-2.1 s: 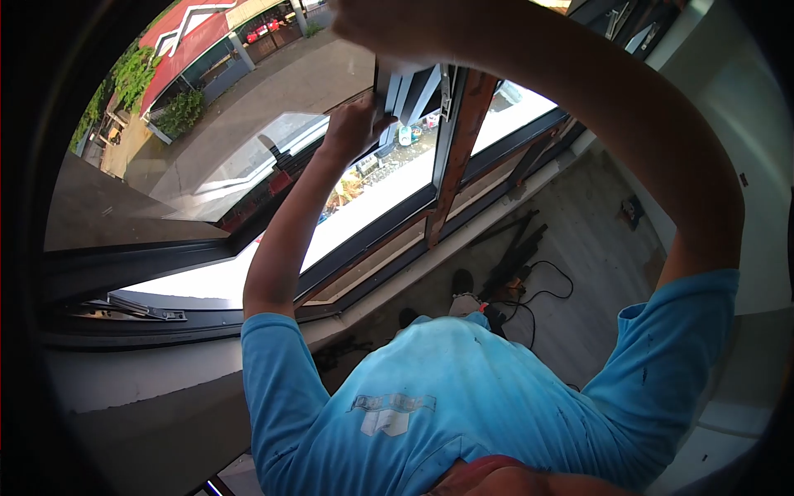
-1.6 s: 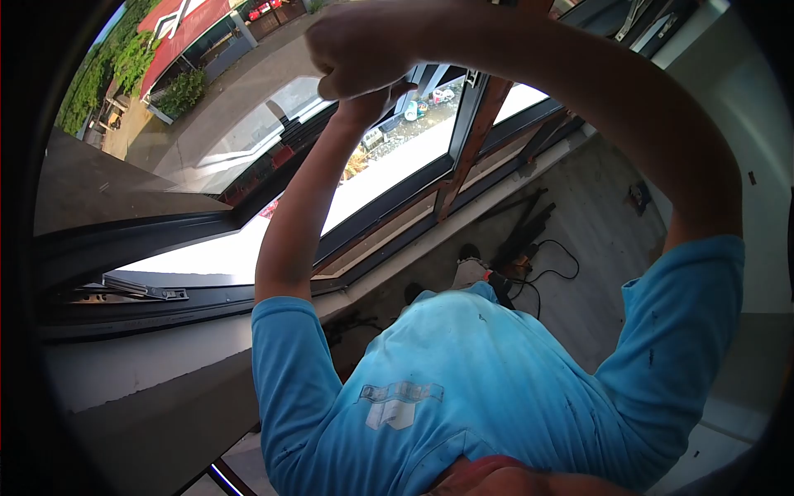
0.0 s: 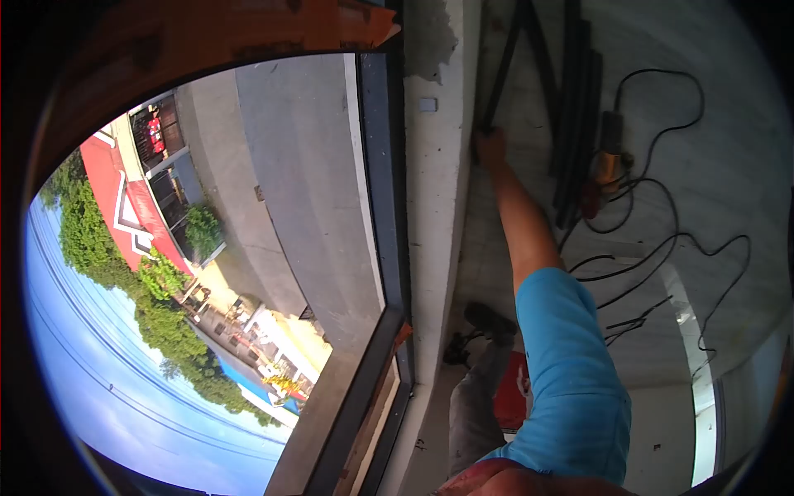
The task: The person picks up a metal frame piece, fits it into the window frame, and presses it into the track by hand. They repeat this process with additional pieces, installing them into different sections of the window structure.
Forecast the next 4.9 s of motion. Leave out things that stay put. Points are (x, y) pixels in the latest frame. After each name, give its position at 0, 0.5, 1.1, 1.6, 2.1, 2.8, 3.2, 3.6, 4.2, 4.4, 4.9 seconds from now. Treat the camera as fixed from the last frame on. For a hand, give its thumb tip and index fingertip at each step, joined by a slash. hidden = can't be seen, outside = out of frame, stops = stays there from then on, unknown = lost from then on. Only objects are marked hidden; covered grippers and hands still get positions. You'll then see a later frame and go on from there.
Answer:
long black metal frame strip: (506, 62) (543, 111) hidden hidden outside outside outside outside hidden outside outside
left hand: (325, 418)/(316, 399) outside/(307, 493) outside outside outside outside outside outside outside outside outside
right hand: (477, 132)/(488, 131) (532, 210)/(542, 196) unknown

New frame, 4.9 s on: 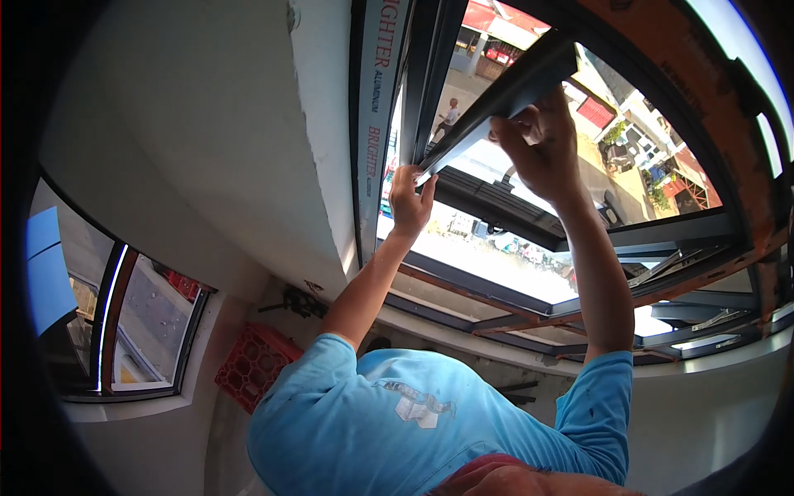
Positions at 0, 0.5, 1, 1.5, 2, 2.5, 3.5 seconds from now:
long black metal frame strip: (490, 109) (478, 103) (468, 98) (472, 112) (482, 110) (484, 112) hidden
left hand: (434, 177)/(423, 172) (436, 176)/(400, 157) (430, 178)/(400, 164) (433, 192)/(406, 182) (425, 188)/(414, 186) (425, 197)/(415, 191) unknown
right hand: (491, 124)/(511, 82) (475, 120)/(494, 75) (465, 110)/(482, 70) (463, 110)/(475, 66) (471, 113)/(482, 70) (479, 125)/(493, 77) unknown

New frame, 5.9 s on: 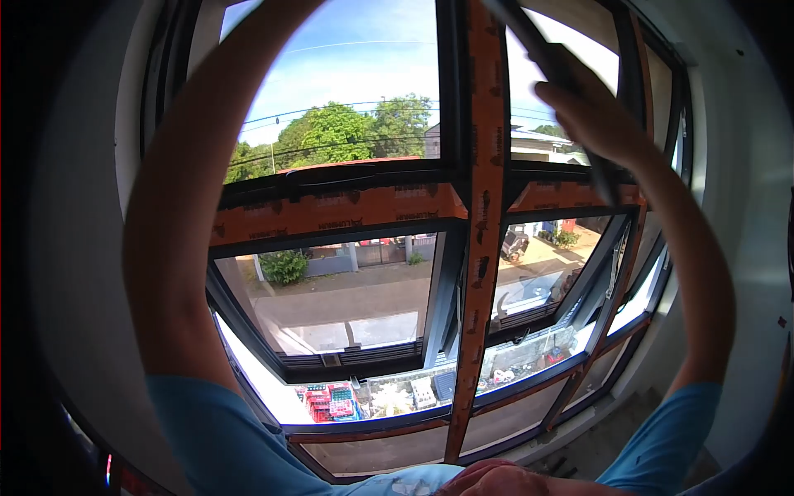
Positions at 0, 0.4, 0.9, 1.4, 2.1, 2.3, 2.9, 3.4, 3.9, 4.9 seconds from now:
long black metal frame strip: (543, 56) (461, 17) (447, 40) (448, 52) (523, 69) (530, 81) (543, 106) (517, 39) (520, 47) (486, 47)
left hand: outside (493, 140)/(455, 94) (458, 147)/(444, 129) (453, 144)/(438, 136) (479, 93)/(481, 62) (480, 52)/(480, 6) (512, 114)/(522, 70) (530, 132)/(531, 87) (539, 144)/(535, 92) (537, 133)/(523, 77)
right hand: (532, 93)/(532, 79) (432, 43)/(454, 32) (421, 51)/outside (421, 39)/outside (640, 72)/(641, 43) (678, 137)/(681, 123) (561, 37)/(558, 47) (510, 52)/(514, 56) (516, 51)/(517, 61) outside

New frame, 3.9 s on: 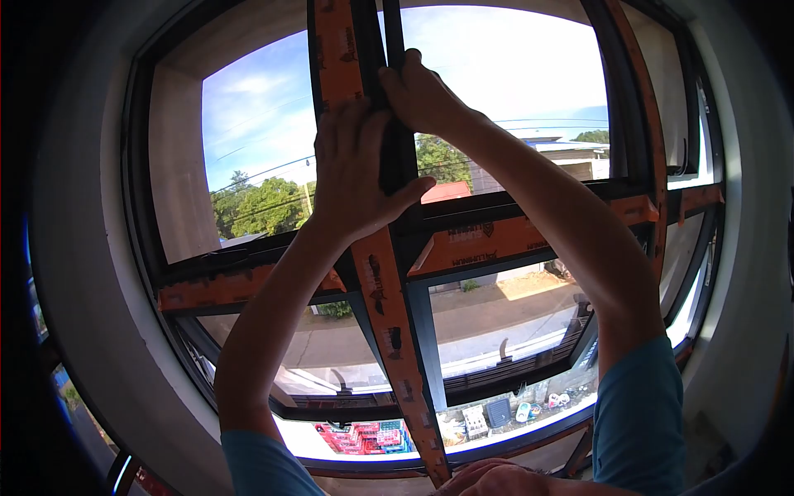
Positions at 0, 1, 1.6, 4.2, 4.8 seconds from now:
long black metal frame strip: (396, 60) (384, 71) (391, 84) (644, 126) (626, 88)
left hand: (428, 182)/(393, 116) (424, 166)/(378, 102) (409, 166)/(377, 118) (652, 65)/(629, 76) (638, 96)/(613, 102)
right hand: (382, 68)/(407, 76) outside (378, 8)/(391, 1) (670, 89)/(662, 53) (637, 167)/(642, 128)

